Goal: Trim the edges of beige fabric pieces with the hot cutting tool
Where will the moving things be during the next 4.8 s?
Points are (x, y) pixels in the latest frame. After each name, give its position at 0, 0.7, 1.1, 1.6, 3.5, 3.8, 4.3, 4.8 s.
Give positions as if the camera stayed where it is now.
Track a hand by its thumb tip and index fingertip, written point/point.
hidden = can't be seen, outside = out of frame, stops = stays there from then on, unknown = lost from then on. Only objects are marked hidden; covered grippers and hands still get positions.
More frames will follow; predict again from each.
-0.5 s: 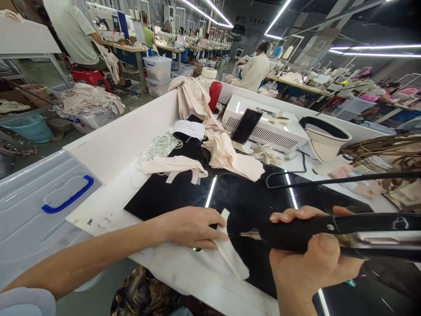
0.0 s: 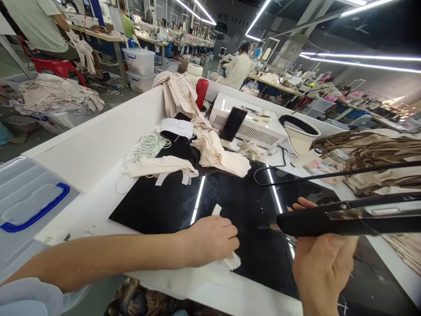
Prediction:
black hot cutting tool: (349, 219) outside stops
teal thread snips: (309, 251) (298, 243) (313, 249) (319, 251) outside outside outside outside
beige fabric piece: (224, 260) (200, 267) (194, 259) (193, 262) outside outside outside outside
left hand: (236, 254)/(228, 246) (232, 245)/(223, 245) (229, 249)/(216, 234) (230, 250)/(225, 243) outside outside outside outside
right hand: (333, 229)/(326, 204) (302, 249)/(298, 240) (309, 250)/(305, 246) (316, 253)/(307, 246) outside outside outside outside

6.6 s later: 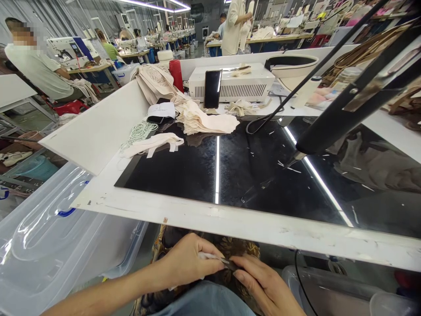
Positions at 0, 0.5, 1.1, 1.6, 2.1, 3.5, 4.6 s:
right hand: (234, 270)/(224, 264) (234, 270)/(224, 266) (235, 271)/(224, 269) (233, 270)/(223, 264) (232, 270)/(224, 269) (230, 268)/(226, 275) (228, 268)/(229, 280)

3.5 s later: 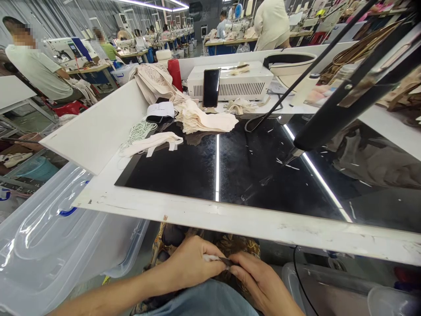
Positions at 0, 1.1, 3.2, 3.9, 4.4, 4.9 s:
beige fabric piece: (210, 258) (209, 258) (190, 183) (203, 118) (218, 118) (218, 118)
left hand: (223, 266)/(226, 272) (222, 268)/(225, 275) (173, 151)/(173, 159) (187, 112)/(191, 113) (164, 141)/(163, 139) (166, 130)/(172, 130)
right hand: (230, 265)/(226, 271) (227, 264)/(229, 276) (207, 181)/(214, 193) (218, 118)/(221, 119) (200, 159)/(196, 159) (210, 125)/(211, 124)

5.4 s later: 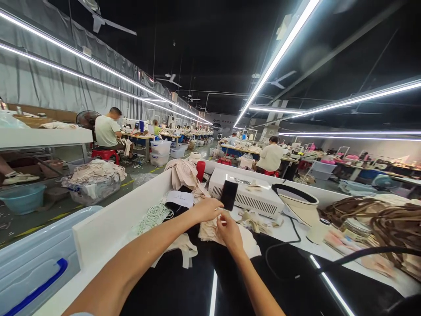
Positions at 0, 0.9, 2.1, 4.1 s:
beige fabric piece: (181, 246) (181, 246) (181, 246) (189, 283)
left hand: (226, 214)/(225, 207) (202, 214)/(205, 201) (215, 228)/(213, 217) (203, 247)/(196, 255)
right hand: (214, 217)/(218, 214) (210, 227)/(207, 219) (214, 225)/(215, 216) outside

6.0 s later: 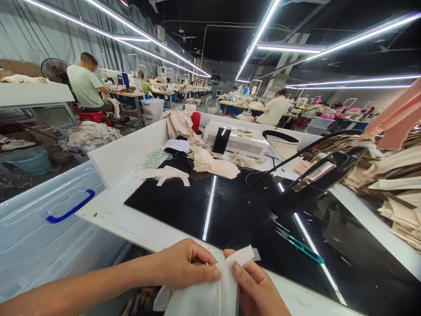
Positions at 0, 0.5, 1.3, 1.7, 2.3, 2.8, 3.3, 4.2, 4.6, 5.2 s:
black hot cutting tool: (312, 184) (312, 184) (312, 184) (317, 179) (290, 174) (284, 174) (282, 173) (278, 173) stops
beige fabric piece: (210, 290) (235, 218) (209, 234) (209, 231) (197, 225) (197, 224) (194, 224) stops
left hand: (224, 275)/(211, 289) (195, 203)/(200, 209) (223, 238)/(227, 243) (231, 234)/(235, 242) (235, 233)/(230, 241) (231, 231)/(230, 242) (231, 232)/(231, 240) (232, 237)/(237, 236) stops
right hand: (234, 265)/(219, 261) (256, 224)/(251, 225) unknown

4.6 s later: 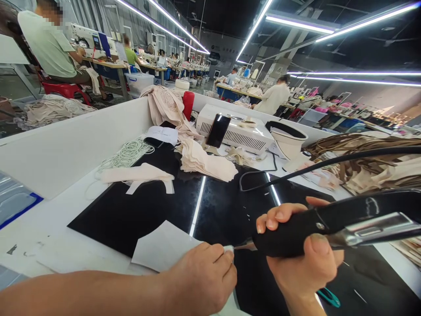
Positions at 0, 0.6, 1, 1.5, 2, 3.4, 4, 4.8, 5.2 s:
black hot cutting tool: (335, 226) (332, 224) (338, 225) (330, 224) (383, 268) (415, 300) outside (375, 268) (372, 266)
beige fabric piece: (173, 248) (173, 248) (173, 247) (172, 248) (175, 237) (180, 237) stops
left hand: (226, 269)/(231, 265) (224, 269)/(231, 264) (224, 268)/(231, 264) (223, 267)/(228, 267) (206, 232)/(215, 237) (238, 296)/(234, 281) (234, 293)/(229, 280) (228, 293)/(230, 280) (229, 292)/(229, 280)
right hand: (313, 227)/(312, 202) (299, 224)/(304, 201) (297, 226)/(304, 201) (289, 224)/(296, 201) (339, 262)/(341, 224) (364, 291)/(367, 254) (367, 302)/(372, 264) (319, 259)/(336, 235) (317, 254)/(335, 234)

